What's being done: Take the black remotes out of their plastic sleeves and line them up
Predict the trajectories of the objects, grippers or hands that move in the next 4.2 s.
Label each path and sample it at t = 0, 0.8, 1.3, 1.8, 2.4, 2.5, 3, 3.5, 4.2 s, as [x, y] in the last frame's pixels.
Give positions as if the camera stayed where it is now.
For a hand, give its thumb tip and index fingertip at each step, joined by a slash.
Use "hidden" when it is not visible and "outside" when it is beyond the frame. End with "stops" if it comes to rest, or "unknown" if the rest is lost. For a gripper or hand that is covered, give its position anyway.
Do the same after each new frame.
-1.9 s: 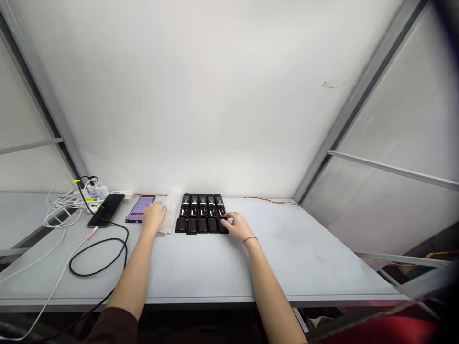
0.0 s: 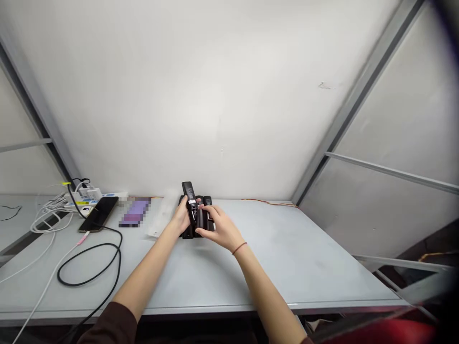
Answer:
black remote control: hidden [190, 208] [188, 207] [196, 208] [209, 211] [207, 210] [197, 206] [209, 216] [196, 233]
black battery cover: [201, 219] [190, 224] hidden hidden hidden hidden hidden hidden hidden
right hand: [200, 231]/[202, 212] [191, 233]/[189, 219] [195, 226]/[195, 210] [212, 213]/[211, 206] [224, 206]/[219, 207] [223, 207]/[219, 207] [203, 220]/[204, 214] [202, 222]/[205, 217] [199, 244]/[190, 226]

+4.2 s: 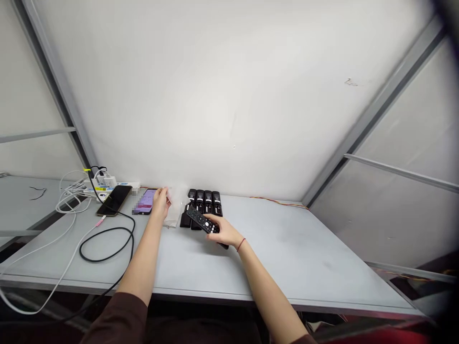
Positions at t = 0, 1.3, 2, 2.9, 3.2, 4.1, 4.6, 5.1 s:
black remote control: [205, 225] [202, 224] [196, 219] [193, 210] [199, 203] [195, 196] [202, 201] [200, 200]
clear plastic sleeve: [176, 204] [189, 202] [189, 199] [192, 209] [199, 205] [196, 200] [202, 207] [200, 204]
left hand: [169, 188]/[167, 189] [184, 190]/[184, 193] [183, 191]/[194, 191] [186, 195]/[198, 194] [196, 198]/[207, 200] [195, 196]/[201, 194] [202, 197]/[207, 197] [199, 196]/[201, 196]
right hand: [208, 235]/[200, 218] [203, 234]/[199, 215] [207, 244]/[199, 209] [198, 231]/[195, 215] [204, 221]/[203, 211] [213, 215]/[207, 215] [203, 223]/[199, 217] [202, 227]/[195, 226]

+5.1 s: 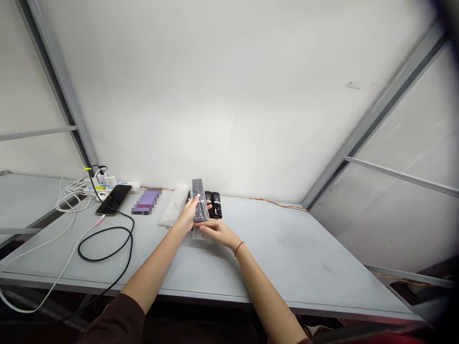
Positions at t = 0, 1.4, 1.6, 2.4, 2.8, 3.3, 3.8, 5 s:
black remote control: [200, 201] [259, 211] [260, 213] [261, 211] [258, 208] stops
black remote control: [217, 204] [217, 204] [217, 204] [217, 204] [217, 204] [217, 204] [217, 204] [230, 214]
black battery cover: hidden [217, 224] [217, 224] [217, 224] [217, 224] [217, 224] [217, 224] [239, 231]
clear plastic sleeve: [200, 204] [259, 211] [260, 213] [261, 211] [258, 208] stops
left hand: [199, 196]/[201, 197] [211, 207]/[212, 205] [211, 208]/[212, 207] [213, 210]/[214, 208] [213, 210]/[213, 209] [212, 210]/[213, 209] [212, 211]/[213, 209] [233, 220]/[228, 211]
right hand: [201, 227]/[195, 227] [268, 215]/[270, 217] [269, 217]/[270, 219] [261, 218]/[265, 213] [258, 214]/[261, 210] [255, 215]/[258, 209] [254, 214]/[257, 208] [240, 233]/[234, 232]

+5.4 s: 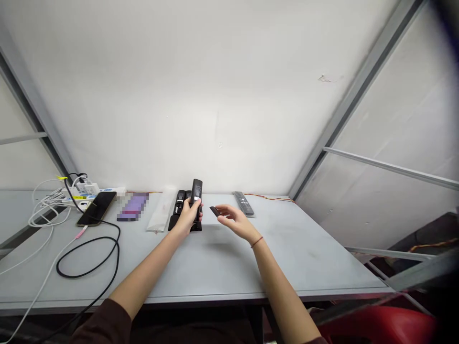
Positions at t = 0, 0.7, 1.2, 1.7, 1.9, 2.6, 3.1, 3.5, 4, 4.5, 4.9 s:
black remote control: [196, 201] [188, 204] [195, 206] [190, 200] [188, 208] [208, 207] [196, 209] [207, 215] [192, 229] stops
black battery cover: [215, 211] [188, 218] [192, 220] hidden hidden hidden hidden hidden hidden hidden hidden
left hand: [199, 199]/[197, 199] [185, 202]/[196, 203] [190, 204]/[199, 205] [190, 203]/[190, 198] [187, 202]/[184, 195] [204, 213]/[200, 198] [190, 202]/[193, 197] [169, 203]/[166, 199] [159, 201]/[158, 202] [167, 200]/[165, 202] [168, 200]/[166, 202]
right hand: [218, 217]/[215, 208] [189, 229]/[188, 212] [193, 230]/[194, 206] [193, 227]/[195, 204] [196, 219]/[195, 207] [225, 201]/[217, 204] [198, 224]/[200, 214] [199, 220]/[203, 212] [193, 241]/[187, 225] stops

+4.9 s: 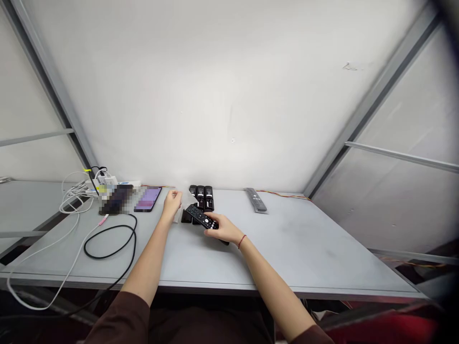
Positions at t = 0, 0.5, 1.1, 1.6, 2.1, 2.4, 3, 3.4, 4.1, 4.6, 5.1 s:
black remote control: [205, 221] [207, 220] [205, 217] [202, 215] [201, 206] [200, 204] [201, 201] [200, 200] [202, 205] [194, 198] [199, 196]
clear plastic sleeve: [184, 198] [184, 197] [191, 194] [191, 196] [195, 194] [196, 191] [198, 197] [199, 201] [202, 207] [195, 200] [199, 198]
left hand: [182, 193]/[180, 194] [182, 192]/[180, 193] [191, 195]/[192, 194] [188, 195]/[194, 193] [195, 196]/[203, 198] [197, 197]/[203, 199] [195, 194]/[206, 197] [196, 199]/[207, 200] [199, 200]/[205, 203] [192, 195]/[199, 193] [198, 196]/[202, 196]
right hand: [206, 232]/[199, 216] [207, 231]/[201, 217] [204, 227]/[202, 213] [203, 227]/[203, 207] [204, 225]/[204, 203] [203, 226]/[206, 199] [207, 217]/[206, 203] [205, 217]/[206, 205] [210, 214]/[208, 207] [212, 210]/[208, 205] [205, 219]/[200, 222]

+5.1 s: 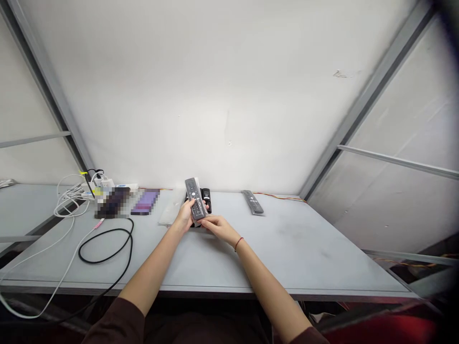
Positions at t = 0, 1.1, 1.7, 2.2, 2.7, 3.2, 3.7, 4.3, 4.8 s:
black remote control: [196, 199] [224, 199] [243, 204] stops
black remote control: [207, 198] [207, 198] [207, 198] [207, 198] [207, 198] [207, 198] [209, 204] [209, 207] [213, 207]
black battery cover: hidden [206, 222] [206, 222] [206, 222] [206, 222] [206, 219] [207, 225] [211, 231] [214, 232]
clear plastic sleeve: [196, 201] [224, 199] [243, 204] stops
left hand: [195, 199]/[200, 198] [208, 207]/[206, 203] [209, 209]/[209, 206] [208, 209]/[209, 206] [208, 208]/[210, 206] [204, 207]/[207, 206] [204, 211]/[206, 209] [211, 215]/[205, 213] [212, 216]/[207, 210]
right hand: [202, 221]/[197, 225] [225, 203]/[224, 209] [244, 205]/[247, 206] [246, 209]/[250, 204] [241, 208]/[242, 203] [203, 227]/[206, 210] [201, 235]/[207, 222] [210, 243]/[206, 226] [216, 242]/[210, 228]

